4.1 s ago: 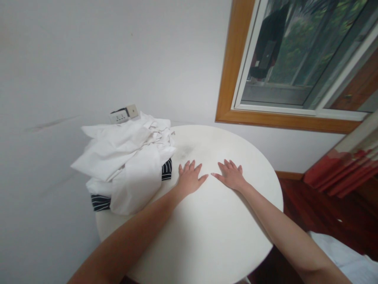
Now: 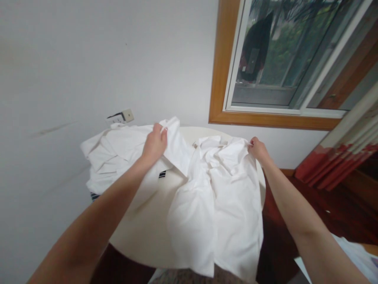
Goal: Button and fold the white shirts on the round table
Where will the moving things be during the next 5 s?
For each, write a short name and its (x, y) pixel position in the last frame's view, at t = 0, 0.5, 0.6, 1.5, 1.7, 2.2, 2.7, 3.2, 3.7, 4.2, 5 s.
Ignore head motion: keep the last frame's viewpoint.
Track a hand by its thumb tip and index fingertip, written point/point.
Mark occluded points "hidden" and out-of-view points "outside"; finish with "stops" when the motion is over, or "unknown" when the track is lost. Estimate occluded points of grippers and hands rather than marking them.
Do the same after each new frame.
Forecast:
white button-up shirt: (216, 201) (216, 200) (217, 200) (213, 201) (213, 201) (210, 198) (209, 199) (207, 198) (207, 198) (207, 200) (210, 205)
left hand: (166, 132)/(165, 132) (130, 118)/(125, 108) (157, 129)/(157, 122) (183, 149)/(187, 145) (188, 141)/(191, 138) (202, 159)/(203, 152) (187, 155)/(184, 156) (177, 134)/(175, 134) (162, 125)/(160, 126) (196, 154)/(197, 153) (193, 165)/(197, 160)
right hand: (250, 146)/(250, 143) (243, 150)/(239, 144) (233, 152)/(229, 149) (212, 163)/(210, 159) (201, 170)/(195, 163) (209, 165)/(206, 164) (209, 155)/(211, 158) (216, 154)/(217, 157) (208, 160)/(210, 159) (210, 152)/(208, 152) (216, 167)/(218, 160)

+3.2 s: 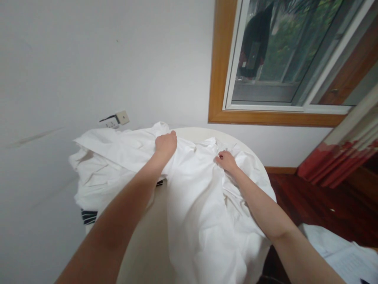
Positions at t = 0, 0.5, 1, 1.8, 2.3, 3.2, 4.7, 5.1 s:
white button-up shirt: (210, 207) (209, 207) (210, 209) (213, 215) (210, 214) stops
left hand: (174, 138)/(172, 138) (157, 128)/(156, 129) (196, 159)/(197, 157) (193, 171)/(197, 164) (201, 165)/(198, 158) (205, 167)/(204, 160) (199, 166)/(201, 161) (194, 164)/(197, 156)
right hand: (217, 158)/(218, 160) (209, 165)/(211, 164) (211, 156)/(209, 156) (218, 172)/(220, 164) (210, 160)/(208, 155) (205, 171)/(202, 163) unknown

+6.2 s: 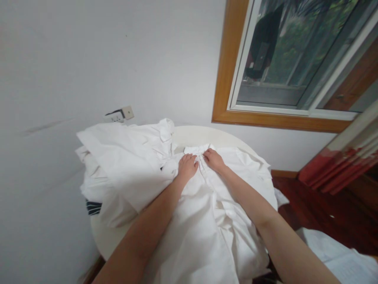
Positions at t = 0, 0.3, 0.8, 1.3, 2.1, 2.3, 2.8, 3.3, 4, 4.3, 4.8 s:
left hand: (197, 162)/(196, 157) (197, 160)/(197, 155) (195, 152)/(193, 152) (199, 158)/(196, 154) (198, 160)/(197, 156) (196, 158)/(197, 156) (196, 158)/(200, 157) (202, 158)/(202, 156) stops
right hand: (205, 157)/(203, 156) (209, 155)/(207, 153) (210, 151)/(208, 149) unknown

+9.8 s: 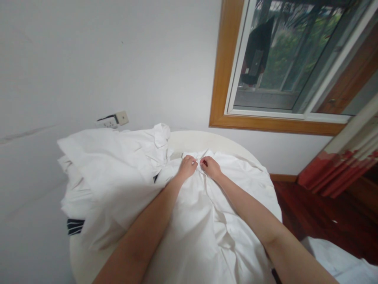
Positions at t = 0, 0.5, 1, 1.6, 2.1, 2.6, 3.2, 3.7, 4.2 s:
white button-up shirt: (210, 216) (210, 217) (210, 216) (210, 216) (210, 215) (209, 210) stops
left hand: (194, 163)/(197, 163) (197, 163)/(197, 162) (196, 163)/(196, 160) (195, 162)/(196, 161) (194, 165)/(189, 160) (195, 157)/(191, 152) (197, 164)/(194, 158) (194, 165)/(199, 162) (199, 166)/(200, 163)
right hand: (203, 164)/(201, 164) (202, 164)/(201, 163) (202, 164)/(202, 162) (210, 160)/(206, 160) (207, 163)/(206, 158) (206, 169)/(206, 162) (205, 166)/(205, 159) (199, 168)/(203, 161) (207, 167)/(204, 165)

